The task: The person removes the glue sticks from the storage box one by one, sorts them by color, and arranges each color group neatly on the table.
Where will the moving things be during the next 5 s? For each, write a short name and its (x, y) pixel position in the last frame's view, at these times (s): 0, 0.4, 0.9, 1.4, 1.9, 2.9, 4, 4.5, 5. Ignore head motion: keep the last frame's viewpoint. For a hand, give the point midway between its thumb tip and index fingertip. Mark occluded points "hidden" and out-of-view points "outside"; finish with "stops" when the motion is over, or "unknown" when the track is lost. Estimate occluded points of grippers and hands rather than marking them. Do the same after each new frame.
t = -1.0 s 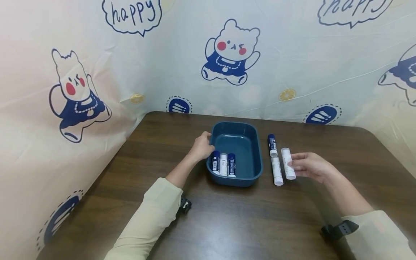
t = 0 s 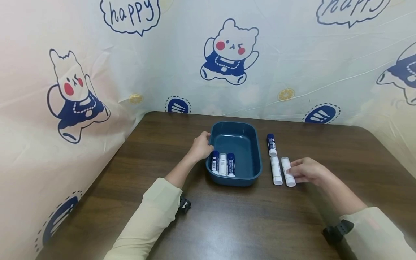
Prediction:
white glue stick: (288, 171) (288, 172) (287, 173) (287, 173) (285, 172) (281, 164) stops
right hand: (282, 170) (282, 171) (282, 170) (283, 170) (285, 168) (265, 150) (230, 156) (227, 161) (226, 163)

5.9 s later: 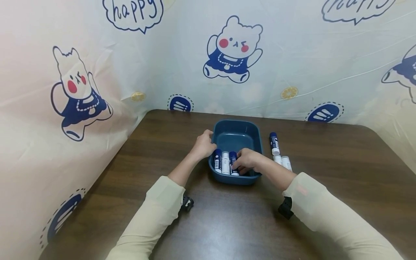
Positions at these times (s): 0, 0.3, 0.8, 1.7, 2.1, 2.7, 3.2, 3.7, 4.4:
blue glue stick: (233, 163) (234, 163) (233, 161) (244, 149) (255, 143) (277, 134) (285, 133) (287, 138) (284, 143)
right hand: (228, 163) (228, 162) (228, 159) (239, 144) (250, 139) (272, 131) (281, 130) (283, 136) (280, 141)

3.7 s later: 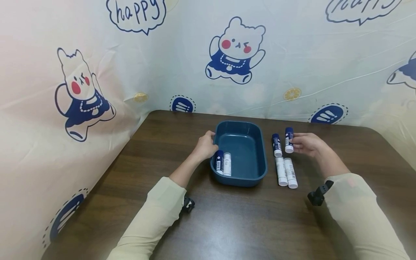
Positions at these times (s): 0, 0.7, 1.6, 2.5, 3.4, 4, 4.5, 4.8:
blue glue stick: (289, 140) (286, 145) (284, 146) stops
right hand: (286, 138) (283, 142) (281, 144) (285, 137) (260, 135) (245, 140) (234, 148) (228, 154)

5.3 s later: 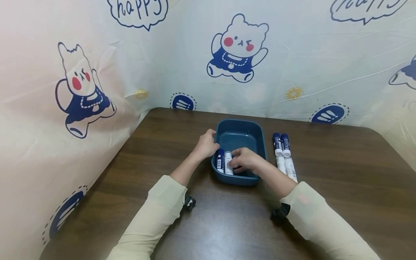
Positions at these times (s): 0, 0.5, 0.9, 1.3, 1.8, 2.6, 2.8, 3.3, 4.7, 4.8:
white glue stick: (228, 163) (228, 163) (228, 162) (228, 163) (229, 163) (231, 161) (232, 159) (238, 153) (277, 150) (280, 151)
right hand: (224, 159) (222, 161) (221, 162) (222, 162) (223, 161) (225, 156) (226, 154) (233, 147) (274, 145) (277, 145)

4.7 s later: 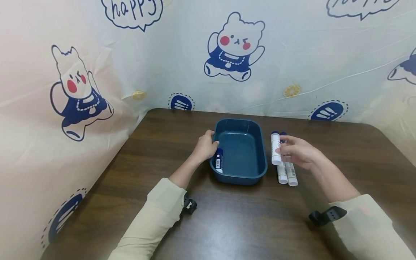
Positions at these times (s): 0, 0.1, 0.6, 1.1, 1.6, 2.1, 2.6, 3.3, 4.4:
white glue stick: (276, 149) (279, 149) (292, 156) (302, 162) (302, 170) (300, 172) (299, 172) (298, 173) (294, 168)
right hand: (273, 143) (275, 144) (289, 150) (298, 157) (297, 165) (294, 168) (293, 168) (294, 168) (280, 149)

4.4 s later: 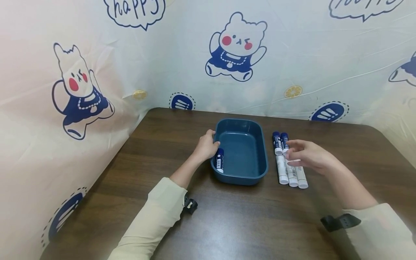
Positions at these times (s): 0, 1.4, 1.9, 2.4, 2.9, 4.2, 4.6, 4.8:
blue glue stick: (220, 160) (220, 160) (220, 160) (220, 160) (220, 160) (221, 159) (227, 155) (231, 152)
right hand: (281, 150) (235, 149) (224, 154) (217, 157) (216, 159) (216, 157) (222, 152) (227, 149)

